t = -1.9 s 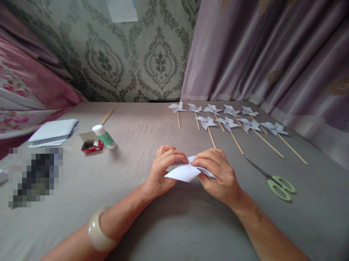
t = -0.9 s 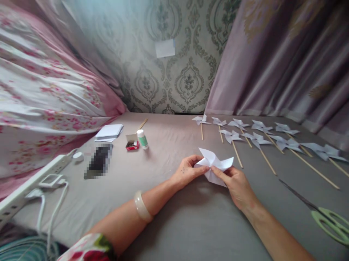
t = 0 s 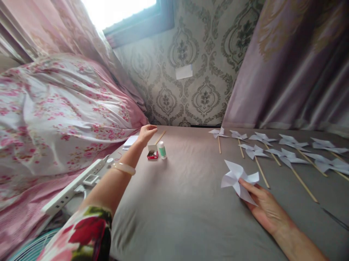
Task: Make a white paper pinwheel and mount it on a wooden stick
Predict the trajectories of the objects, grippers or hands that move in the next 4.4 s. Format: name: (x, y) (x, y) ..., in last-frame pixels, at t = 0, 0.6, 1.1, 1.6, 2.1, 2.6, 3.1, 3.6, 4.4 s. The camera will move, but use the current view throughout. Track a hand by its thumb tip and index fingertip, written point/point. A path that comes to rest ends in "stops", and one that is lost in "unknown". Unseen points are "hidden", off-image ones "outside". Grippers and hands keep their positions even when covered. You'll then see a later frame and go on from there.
white paper pinwheel: (238, 180) (239, 183) (239, 184) (237, 182) (237, 181) (246, 173) (264, 136) (257, 128) (267, 131)
wooden stick: (159, 138) (159, 138) (160, 137) (153, 133) (142, 127) (207, 175) (210, 182) (213, 179) (227, 160)
left hand: (160, 130)/(159, 130) (157, 136)/(156, 136) (160, 142)/(157, 141) unknown
right hand: (237, 180)/(239, 178) (239, 181)/(241, 180) (238, 181)/(239, 182) (236, 180)/(236, 179) (237, 180)/(236, 177) (244, 174)/(250, 175) (262, 141)/(265, 143) (249, 132)/(255, 134) (259, 134)/(259, 138)

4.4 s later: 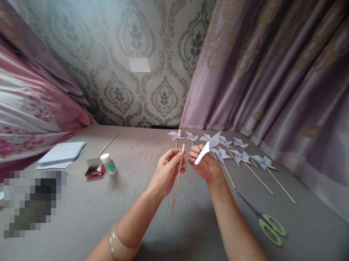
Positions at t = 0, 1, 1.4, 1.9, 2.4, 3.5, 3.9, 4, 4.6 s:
white paper pinwheel: (209, 147) (207, 159) (206, 160) (204, 161) (203, 161) (182, 148) (180, 151) (182, 150) (196, 146)
wooden stick: (178, 180) (187, 170) (188, 169) (189, 168) (188, 168) (172, 178) (174, 179) (176, 178) (188, 172)
left hand: (187, 153)/(185, 154) (197, 159)/(198, 159) (197, 160)/(198, 160) (196, 160)/(198, 159) (196, 161)/(198, 160) (184, 157)/(180, 158) (182, 159)/(179, 159) (184, 161)/(183, 160) (193, 183)/(191, 181)
right hand: (203, 152)/(204, 152) (202, 156)/(201, 158) (203, 156)/(202, 157) (200, 157)/(200, 159) (199, 157)/(200, 159) (182, 150)/(183, 149) (180, 151)/(180, 151) (183, 150)/(183, 151) (195, 146)/(195, 147)

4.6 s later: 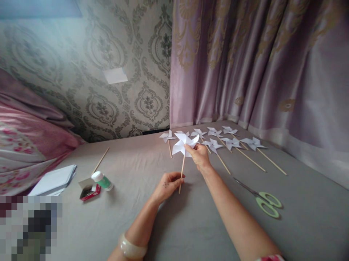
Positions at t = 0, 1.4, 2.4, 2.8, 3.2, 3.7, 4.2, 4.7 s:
white paper pinwheel: (185, 144) (180, 139) (177, 139) (177, 139) (179, 139) (184, 141) (182, 140) (179, 140)
wooden stick: (182, 170) (177, 162) stops
left hand: (188, 180)/(187, 178) (181, 174)/(181, 172) stops
right hand: (183, 144)/(184, 145) (201, 142)/(194, 128) (191, 167)/(184, 169) (192, 159)/(184, 153) (195, 143)/(192, 135) (199, 149)/(195, 135) (195, 150)/(191, 143) (190, 150)/(187, 143)

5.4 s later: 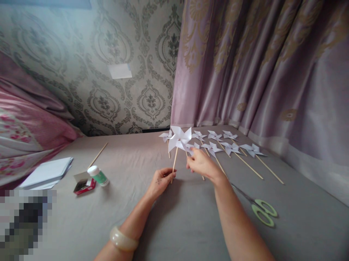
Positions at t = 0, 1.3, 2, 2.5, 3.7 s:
white paper pinwheel: (179, 139) (162, 143) (173, 151) stops
wooden stick: (175, 161) (166, 166) (176, 169) stops
left hand: (177, 173)/(178, 173) (176, 171)/(175, 174) (176, 170)/(175, 174) (176, 170)/(175, 175) (163, 183)/(162, 187)

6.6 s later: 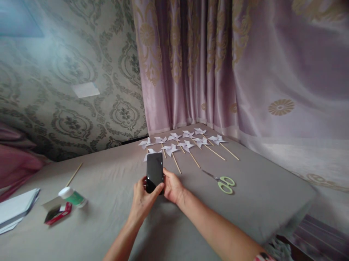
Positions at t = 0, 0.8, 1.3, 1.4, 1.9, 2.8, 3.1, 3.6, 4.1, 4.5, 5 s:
black smartphone: (155, 173) (143, 179) (138, 180) (139, 181) (141, 181) stops
left hand: (159, 181)/(149, 177) (147, 179)/(151, 175) (142, 179)/(144, 175) (142, 179)/(143, 175) (143, 180)/(145, 175) stops
right hand: (161, 166)/(150, 170) (160, 172)/(155, 175) (153, 197)/(151, 177) (153, 199)/(151, 177) (154, 197)/(155, 178) (153, 187)/(156, 182) (159, 175)/(160, 186) (154, 192)/(156, 183) (160, 174)/(160, 187) (154, 198)/(154, 183) (160, 173)/(160, 188)

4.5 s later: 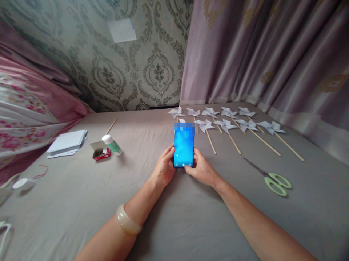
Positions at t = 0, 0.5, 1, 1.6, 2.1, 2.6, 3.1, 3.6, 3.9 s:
right hand: (183, 167)/(184, 153) (196, 145)/(190, 159) (187, 151)/(185, 154) (191, 155)/(183, 148) (187, 159)/(185, 148) (189, 155)/(183, 149) (190, 143)/(185, 140) (188, 131)/(185, 129) (189, 133)/(185, 129)

